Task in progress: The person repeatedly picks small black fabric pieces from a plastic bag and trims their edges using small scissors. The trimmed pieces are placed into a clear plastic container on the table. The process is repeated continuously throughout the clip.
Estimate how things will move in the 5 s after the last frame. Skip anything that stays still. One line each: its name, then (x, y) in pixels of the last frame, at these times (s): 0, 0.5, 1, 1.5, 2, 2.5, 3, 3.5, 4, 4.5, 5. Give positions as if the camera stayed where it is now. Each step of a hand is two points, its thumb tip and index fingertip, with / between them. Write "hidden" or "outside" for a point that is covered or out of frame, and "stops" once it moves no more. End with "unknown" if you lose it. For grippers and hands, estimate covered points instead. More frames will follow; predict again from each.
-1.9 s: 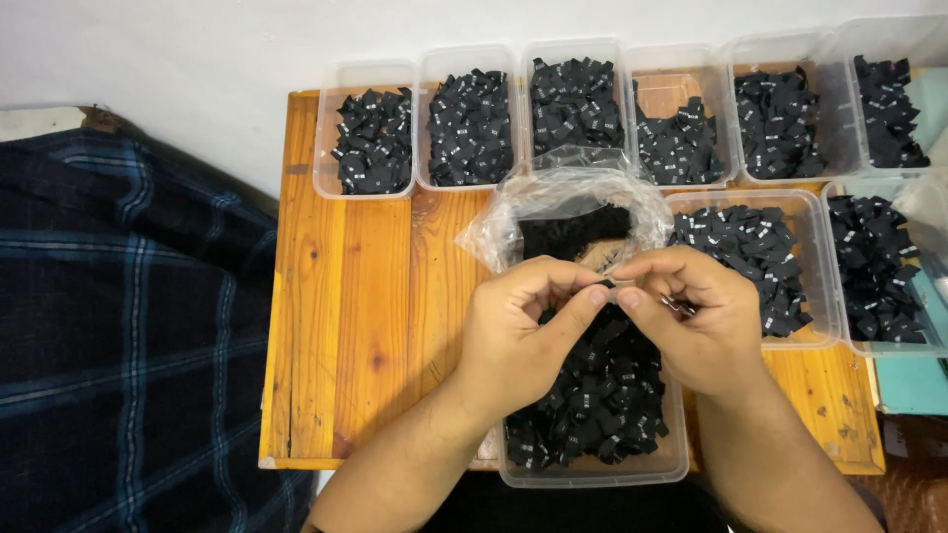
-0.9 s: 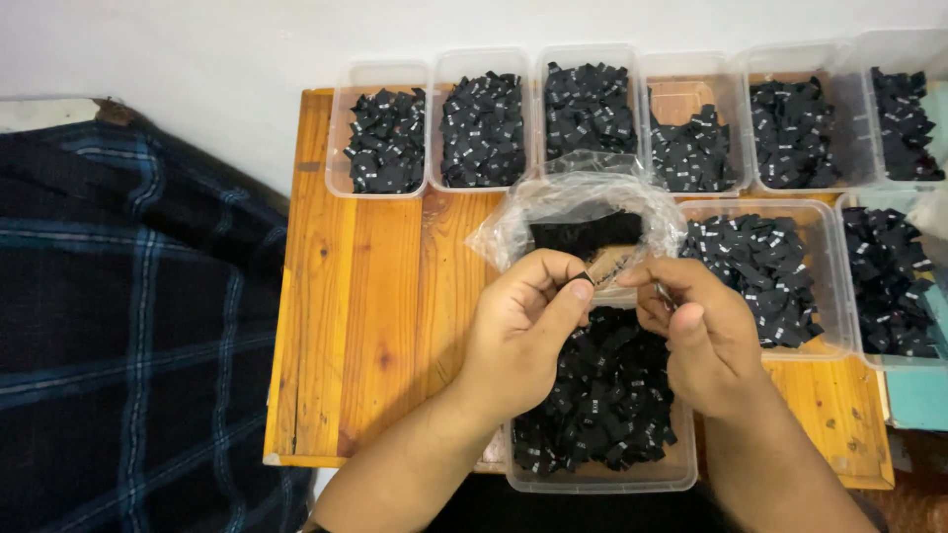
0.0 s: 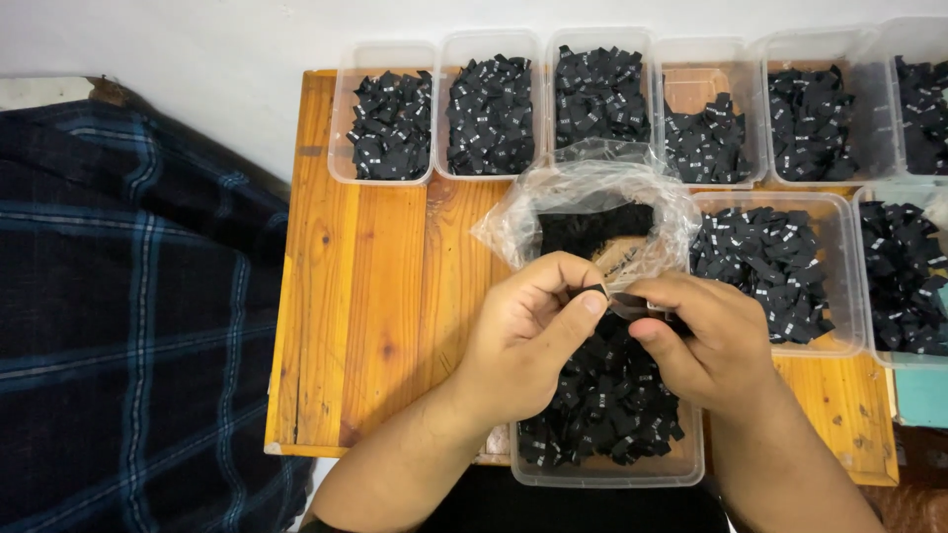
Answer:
small black thread snips: (646, 308) (652, 313) (651, 314) (651, 314) (650, 313) (666, 303) (688, 304) (677, 312) (698, 293) stops
small black fabric label: (594, 290) (604, 296) (603, 297) (604, 296) (600, 296) (611, 296) (629, 294) (623, 300) (629, 293) (633, 301) (622, 298)
left hand: (599, 290)/(609, 299) (608, 301)/(616, 309) (608, 303)/(615, 314) (606, 299)/(613, 310) (605, 299)/(612, 310) (612, 297)/(616, 295) (618, 299)/(628, 278) (639, 317)/(643, 267) (613, 300)/(609, 282) (632, 316)/(618, 294) (638, 308)/(630, 282)
right hand: (627, 314)/(622, 302) (635, 318)/(626, 307) (633, 322)/(627, 311) (633, 318)/(625, 307) (630, 316)/(625, 308) (641, 311)/(630, 288) (633, 305)/(630, 281) (622, 316)/(629, 314) (647, 300)/(644, 284) (641, 303)/(640, 292) (642, 298)/(641, 295)

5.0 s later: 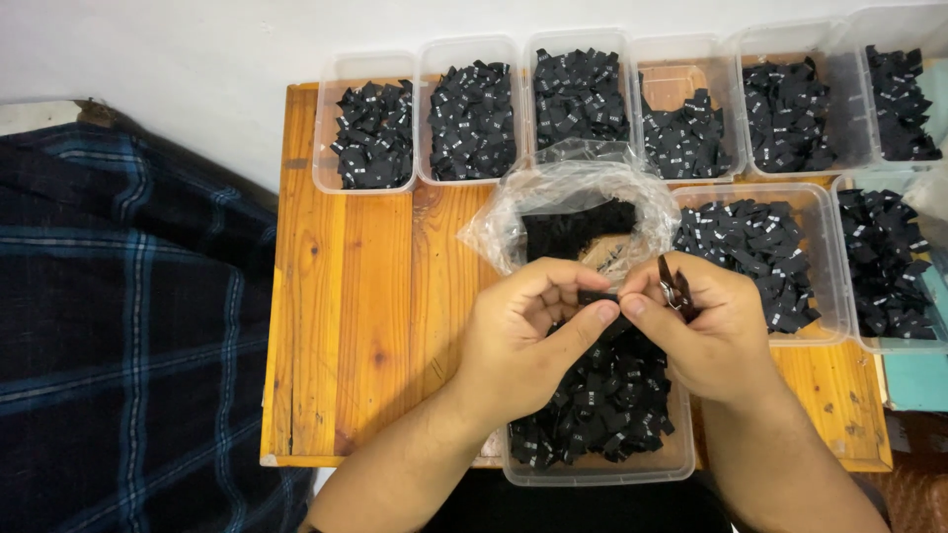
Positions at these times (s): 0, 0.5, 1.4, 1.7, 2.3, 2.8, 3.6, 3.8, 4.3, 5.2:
small black thread snips: (674, 292) (645, 286) (641, 293) (658, 295) (673, 293) (667, 291) (671, 303) (668, 294) (638, 299) (629, 305)
small black fabric label: (600, 296) (597, 291) (594, 294) (591, 287) (614, 302) (618, 304) (613, 301) (597, 288) (589, 289) (587, 292)
left hand: (614, 305)/(606, 280) (578, 293)/(587, 273) (576, 296)/(583, 278) (588, 294)/(589, 273) (611, 302)/(610, 285) (623, 311)/(624, 289) (608, 307)/(614, 290) (588, 296)/(595, 278) (583, 293)/(587, 276) (580, 291)/(587, 285)
right hand: (622, 295)/(620, 292) (632, 282)/(608, 272) (609, 297)/(604, 283) (619, 311)/(616, 293) (624, 302)/(620, 296) (622, 297)/(620, 297) (626, 301)/(625, 298) (651, 296)/(628, 284) (607, 297)/(602, 284) (614, 307)/(603, 299)

